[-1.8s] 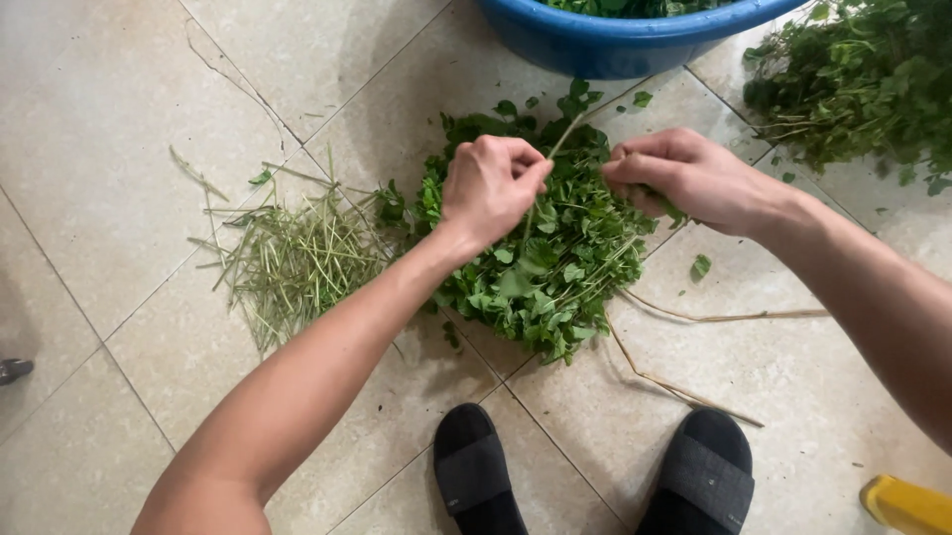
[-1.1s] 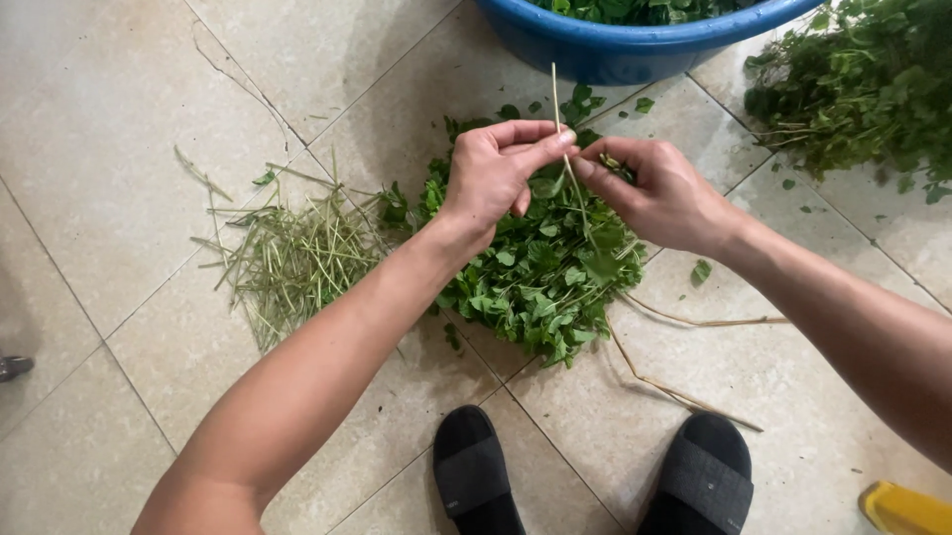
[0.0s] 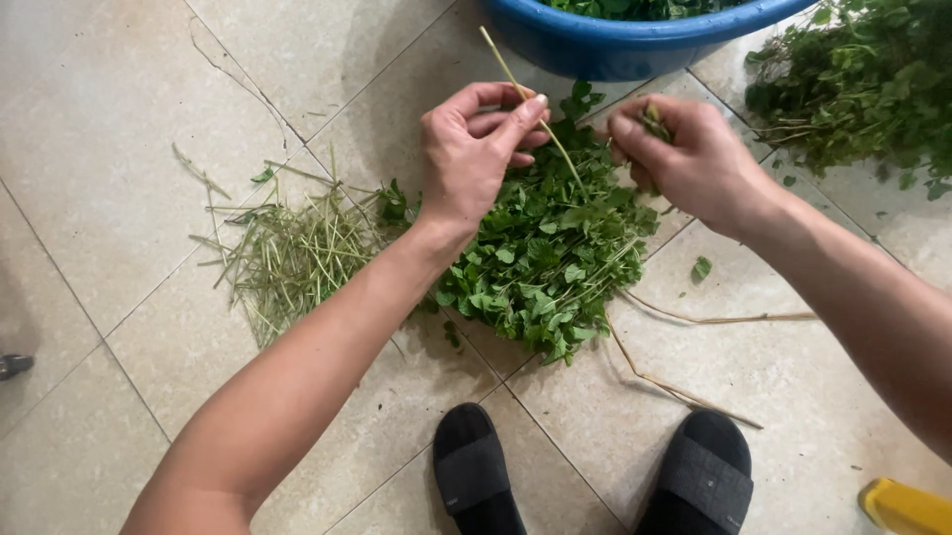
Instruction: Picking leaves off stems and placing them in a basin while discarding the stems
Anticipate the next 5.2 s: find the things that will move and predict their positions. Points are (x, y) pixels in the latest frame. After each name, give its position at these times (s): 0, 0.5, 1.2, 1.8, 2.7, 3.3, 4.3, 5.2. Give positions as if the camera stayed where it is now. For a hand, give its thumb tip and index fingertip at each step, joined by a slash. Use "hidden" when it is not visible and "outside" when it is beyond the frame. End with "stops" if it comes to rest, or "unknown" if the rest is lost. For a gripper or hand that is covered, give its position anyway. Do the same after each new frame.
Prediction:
handful of picked leaves: (653, 128) (623, 156) (663, 177) (676, 186) (529, 177) (661, 98) (640, 94) (639, 174)
leafy herb sprig: hidden hidden hidden hidden (495, 200) (503, 127) (505, 78) hidden
left hand: (542, 105)/(534, 93) (524, 91)/(514, 85) (407, 221)/(410, 208) (602, 280)/(606, 283) (495, 200)/(504, 183) (510, 107)/(509, 94) (504, 47)/(493, 54) (313, 180)/(297, 163)
right hand: (620, 136)/(602, 140) (583, 162)/(573, 174) (652, 141)/(631, 144) (644, 141)/(637, 152) (473, 182)/(468, 162) (611, 68)/(609, 96) (622, 54)/(616, 87) (601, 185)/(613, 192)

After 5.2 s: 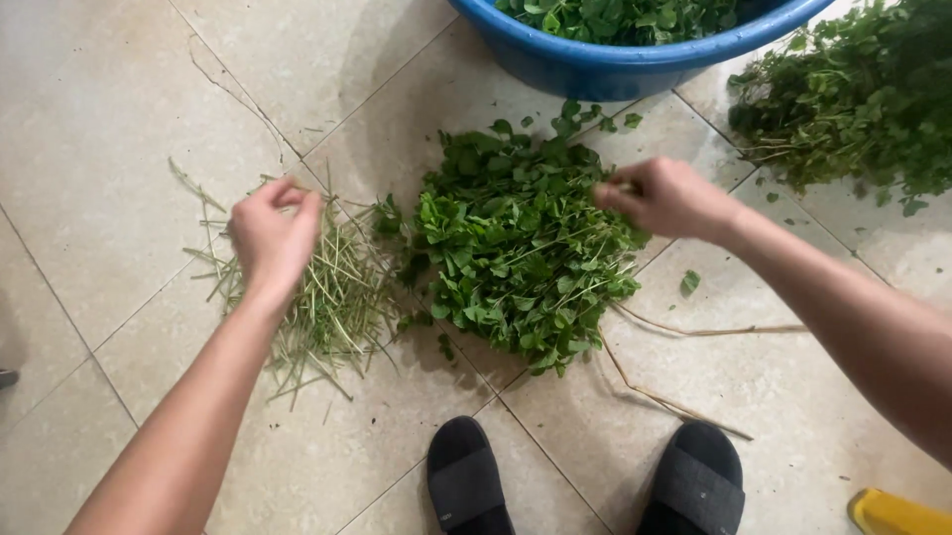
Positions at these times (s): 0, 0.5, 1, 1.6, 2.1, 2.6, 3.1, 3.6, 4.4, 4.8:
handful of picked leaves: (629, 193) (630, 198) (621, 184) (611, 145) (654, 148) (579, 188) (584, 180) (576, 178) (593, 179) (618, 217)
leafy herb sprig: hidden (554, 221) (522, 164) (564, 194) (512, 189) (523, 184) (534, 185) (527, 182) (519, 155) (412, 161)
left hand: (314, 197)/(299, 180) (489, 252)/(492, 246) (512, 150)/(509, 147) (560, 206)/(570, 194) (512, 183)/(515, 181) (519, 154)/(515, 150) (529, 161)/(526, 143) (528, 151)/(514, 141) (504, 132)/(497, 120) (420, 161)/(414, 150)
right hand: (593, 204)/(605, 211) (594, 224)/(606, 218) (582, 202)/(586, 211) (556, 152)/(551, 147) (609, 151)/(609, 168) (534, 211)/(534, 215) (552, 189)/(553, 191) (525, 191)/(533, 206) (552, 190)/(542, 202) (577, 180)/(575, 205)

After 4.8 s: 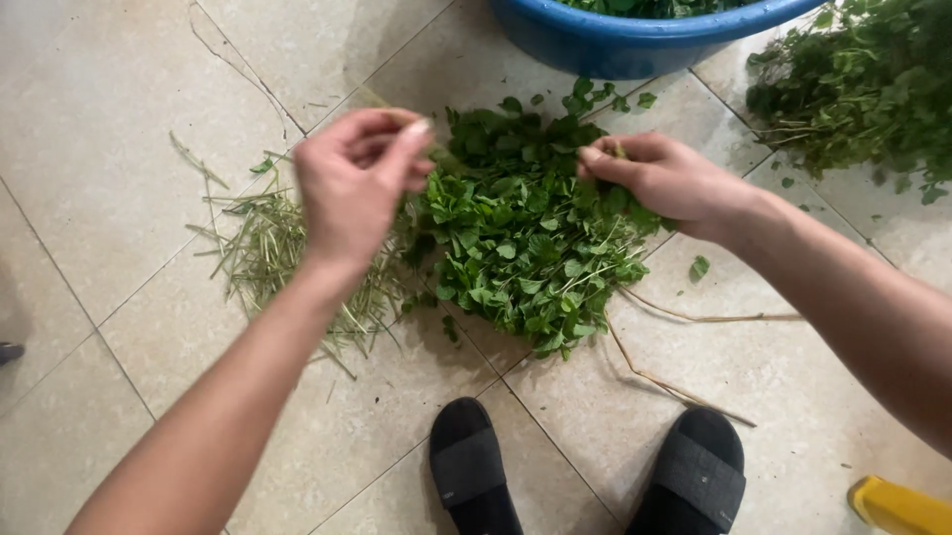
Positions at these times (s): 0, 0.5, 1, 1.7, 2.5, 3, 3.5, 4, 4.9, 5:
handful of picked leaves: (628, 196) (635, 248) (616, 164) (639, 153) (581, 170) (657, 194) (655, 195) (667, 183) (622, 140) (631, 130)
leafy herb sprig: hidden hidden (562, 199) (505, 177) (538, 174) hidden hidden hidden hidden hidden
leafy herb sprig: hidden hidden hidden hidden hidden hidden hidden (551, 245) (539, 171) (538, 173)
left hand: (425, 133)/(418, 122) (328, 156)/(299, 137) (555, 222)/(564, 216) (510, 179)/(512, 176) (540, 166)/(540, 159) (330, 232)/(325, 230) (592, 278)/(583, 274) (558, 242)/(559, 239) (539, 186)/(540, 171) (543, 178)/(544, 173)
right hand: (587, 157)/(584, 183) (600, 241)/(635, 257) (564, 181)/(566, 173) (608, 150)/(611, 174) (555, 188)/(553, 202) (620, 159)/(617, 170) (615, 155)/(609, 166) (618, 143)/(612, 155) (563, 141)/(570, 129) (588, 128)/(579, 119)

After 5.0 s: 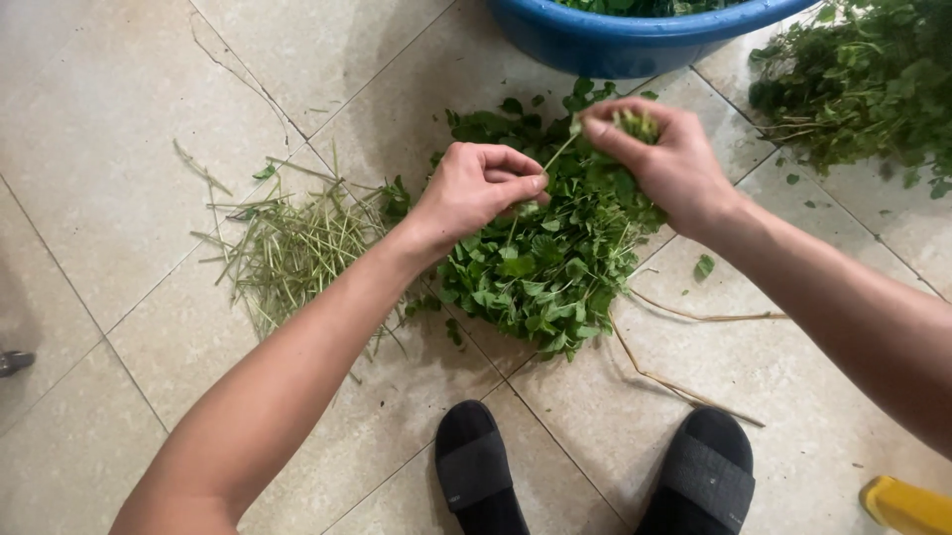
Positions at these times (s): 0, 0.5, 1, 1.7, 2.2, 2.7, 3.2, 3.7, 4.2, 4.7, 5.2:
handful of picked leaves: (635, 134) (633, 145) (620, 148) (612, 154) (596, 163) (602, 150) (603, 148) (598, 149) (671, 182) (687, 182) (678, 196)
leafy herb sprig: (541, 178) (551, 178) (548, 169) (515, 166) (538, 157) (526, 150) (543, 154) (546, 152) hidden hidden hidden
left hand: (547, 184)/(547, 179) (556, 186)/(562, 173) (555, 176)/(558, 163) (530, 133)/(519, 130) (538, 114)/(525, 117) (538, 110)/(536, 106) (542, 106)/(542, 99) (538, 111)/(539, 101) (291, 221)/(248, 197) (636, 238)/(616, 252) (606, 150)/(600, 150)
right hand: (591, 133)/(582, 123) (575, 124)/(566, 128) (575, 157)/(576, 162) (571, 166)/(564, 180) (549, 168)/(543, 169) (553, 155)/(535, 141) (553, 148)/(538, 157) (556, 148)/(543, 161) (641, 126)/(630, 152) (657, 116)/(643, 147) (634, 161)/(634, 169)

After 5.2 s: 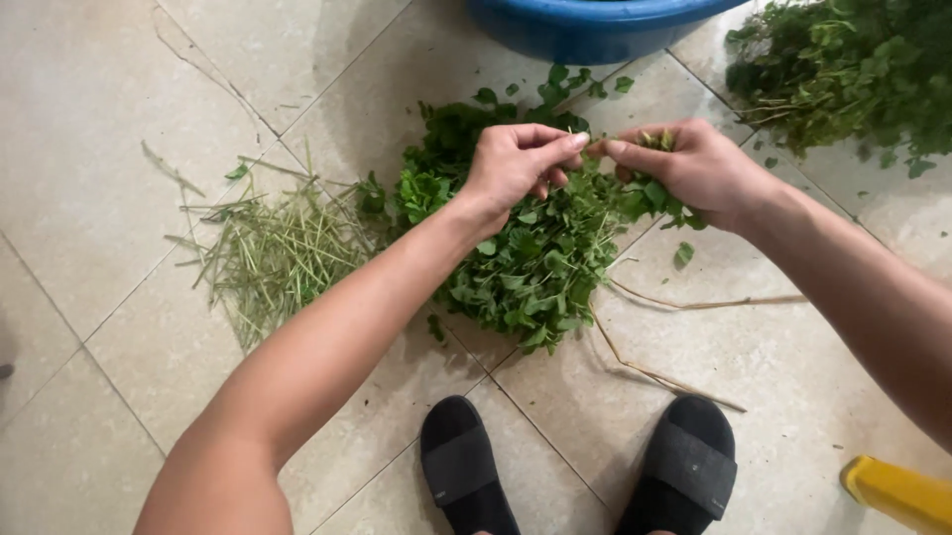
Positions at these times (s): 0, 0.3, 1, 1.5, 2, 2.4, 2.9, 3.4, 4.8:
handful of picked leaves: (654, 186) (619, 175) (630, 182) (637, 184) (621, 191) (577, 160) (554, 135) (603, 163) (552, 138)
long thick-stemmed herb sprig: hidden hidden (384, 244) (390, 252) (384, 240) (407, 184) (466, 185) (435, 216) (455, 190)
left hand: (582, 140)/(576, 140) (565, 129)/(561, 126) (323, 176)/(320, 206) (366, 250)/(396, 254) (391, 253)/(391, 269) (424, 156)/(436, 165) (477, 174)/(494, 168) (446, 167)/(451, 156) (477, 115)/(455, 111)
right hand: (609, 151)/(610, 159) (568, 161)/(566, 162) (600, 138)/(584, 146) (602, 135)/(593, 146) (589, 154)/(576, 162) (531, 125)/(503, 127) (482, 157)/(491, 143) (545, 172)/(548, 187) (489, 150)/(487, 163)

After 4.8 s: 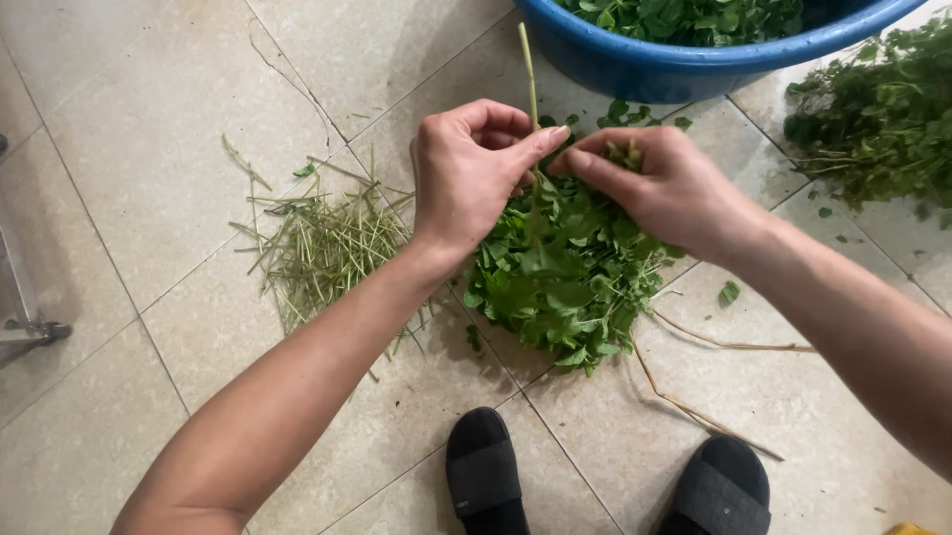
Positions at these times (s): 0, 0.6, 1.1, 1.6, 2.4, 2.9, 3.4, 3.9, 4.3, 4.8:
handful of picked leaves: (625, 158) (605, 170) (622, 191) (612, 188) (605, 182) (613, 169) (644, 160) (616, 163) (610, 179) (630, 165)
long thick-stemmed herb sprig: (537, 193) (565, 200) (539, 185) (547, 182) (546, 163) (561, 163) (540, 152) (536, 151) (542, 135) (522, 129)
left hand: (559, 130)/(536, 126) (557, 120)/(538, 130) (525, 96)/(514, 97) (533, 115)/(538, 109) (571, 127)/(550, 132) (568, 125)/(552, 125) (523, 95)/(514, 95) (539, 99)/(529, 93) (529, 83)/(508, 81) (537, 118)/(520, 89)
right hand: (565, 163)/(559, 176) (563, 179)/(559, 179) (570, 198)/(554, 183) (563, 197)/(554, 206) (553, 187)/(549, 193) (569, 169)/(560, 178) (636, 108)/(617, 126) (569, 175)/(559, 165) (559, 191)/(550, 180) (607, 139)/(601, 150)

